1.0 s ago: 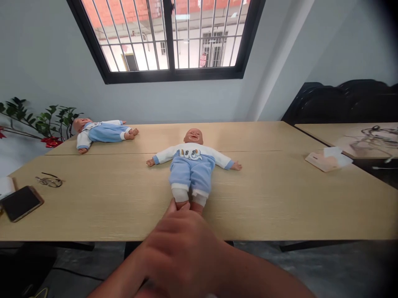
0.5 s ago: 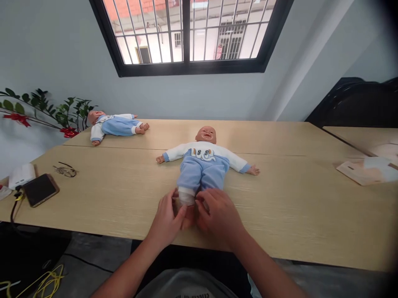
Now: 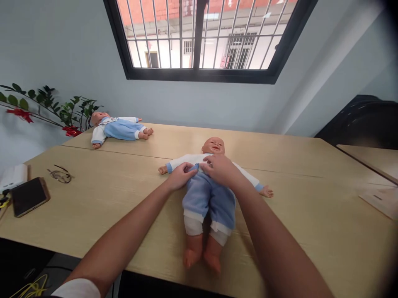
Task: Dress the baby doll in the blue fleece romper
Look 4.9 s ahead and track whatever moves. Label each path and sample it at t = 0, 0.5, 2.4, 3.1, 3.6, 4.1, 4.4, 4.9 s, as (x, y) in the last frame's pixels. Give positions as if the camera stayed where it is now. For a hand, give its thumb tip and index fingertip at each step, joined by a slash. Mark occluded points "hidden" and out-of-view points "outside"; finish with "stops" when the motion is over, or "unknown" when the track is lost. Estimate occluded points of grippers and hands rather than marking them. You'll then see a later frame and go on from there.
baby doll: (211, 182) (210, 179) (208, 178) stops
left hand: (198, 169)/(195, 168) (187, 167)/(186, 166) (185, 167)/(186, 164) (182, 168)/(187, 170) (181, 165)/(181, 166) (181, 164)/(180, 163) (182, 163)/(180, 163) (188, 167)/(186, 162)
right hand: (202, 163)/(204, 165) (202, 165)/(201, 166) (172, 157)/(170, 153) (195, 155)/(185, 154) (194, 161)/(186, 162) (184, 159)/(194, 165) (179, 158)/(188, 160) (179, 156)/(184, 159)

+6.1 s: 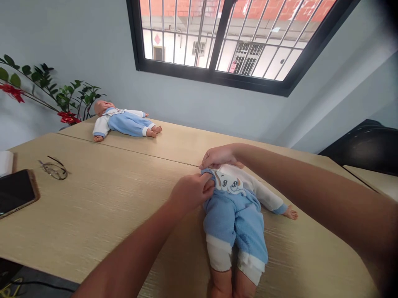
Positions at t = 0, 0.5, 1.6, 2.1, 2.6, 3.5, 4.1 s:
baby doll: (232, 195) (234, 195) (235, 194) (235, 195) (236, 199) (234, 201) (245, 207)
blue fleece romper: (234, 209) (235, 210) hidden (235, 211) (235, 213) (234, 216) (245, 223)
left hand: (210, 187)/(207, 186) (201, 184)/(207, 175) (204, 189)/(205, 183) (210, 193)/(212, 192) (197, 179)/(195, 177) unknown
right hand: (197, 171)/(210, 167) (206, 160)/(217, 163) unknown

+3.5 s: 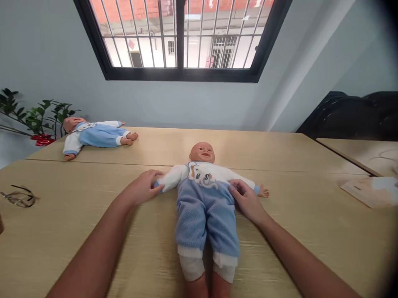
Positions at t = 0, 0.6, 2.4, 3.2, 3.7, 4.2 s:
baby doll: (205, 192) (214, 196) (212, 197) (213, 194) stops
blue fleece romper: (206, 206) (215, 210) stops
right hand: (228, 185)/(228, 186) (239, 189)/(237, 187) (253, 194)/(255, 187) (262, 175)/(267, 162) (248, 174)/(253, 159) (230, 181)/(217, 182)

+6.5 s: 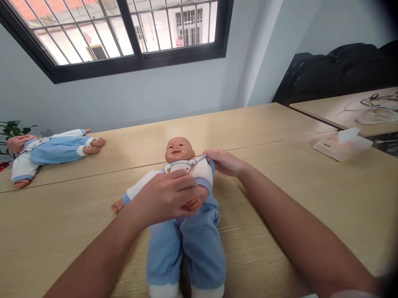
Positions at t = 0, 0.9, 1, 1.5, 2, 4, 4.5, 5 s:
baby doll: (185, 199) (173, 196) (170, 195) (166, 195) (160, 199) (169, 209) (165, 204) (168, 187)
blue fleece romper: (185, 225) (169, 218) (164, 218) (161, 218) (156, 221) (169, 224) (165, 220) (169, 199)
left hand: (196, 201)/(201, 195) (161, 160)/(159, 149) (142, 143)/(143, 138) (141, 141)/(140, 136) (154, 152)/(152, 143) outside/(212, 247) (191, 276)/(202, 254) (195, 242)/(200, 227)
right hand: (204, 152)/(203, 161) (189, 162)/(187, 165) (195, 159)/(196, 167) (199, 157)/(202, 168) (187, 199)/(194, 199) unknown

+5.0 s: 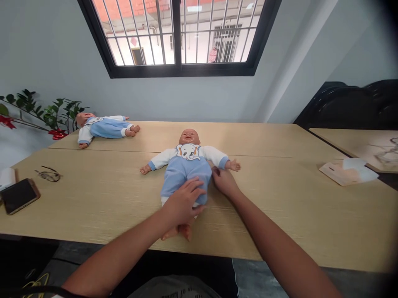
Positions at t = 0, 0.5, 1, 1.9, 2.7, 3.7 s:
left hand: (202, 205)/(207, 195) (160, 201)/(161, 197) (160, 211)/(162, 211) (156, 214)/(157, 224) (175, 212)/(176, 212) (185, 237)/(186, 224)
right hand: (212, 170)/(209, 170) (170, 237)/(167, 228) (166, 228)/(164, 217) (161, 234)/(159, 225) (198, 208)/(197, 202) (202, 216)/(201, 214)

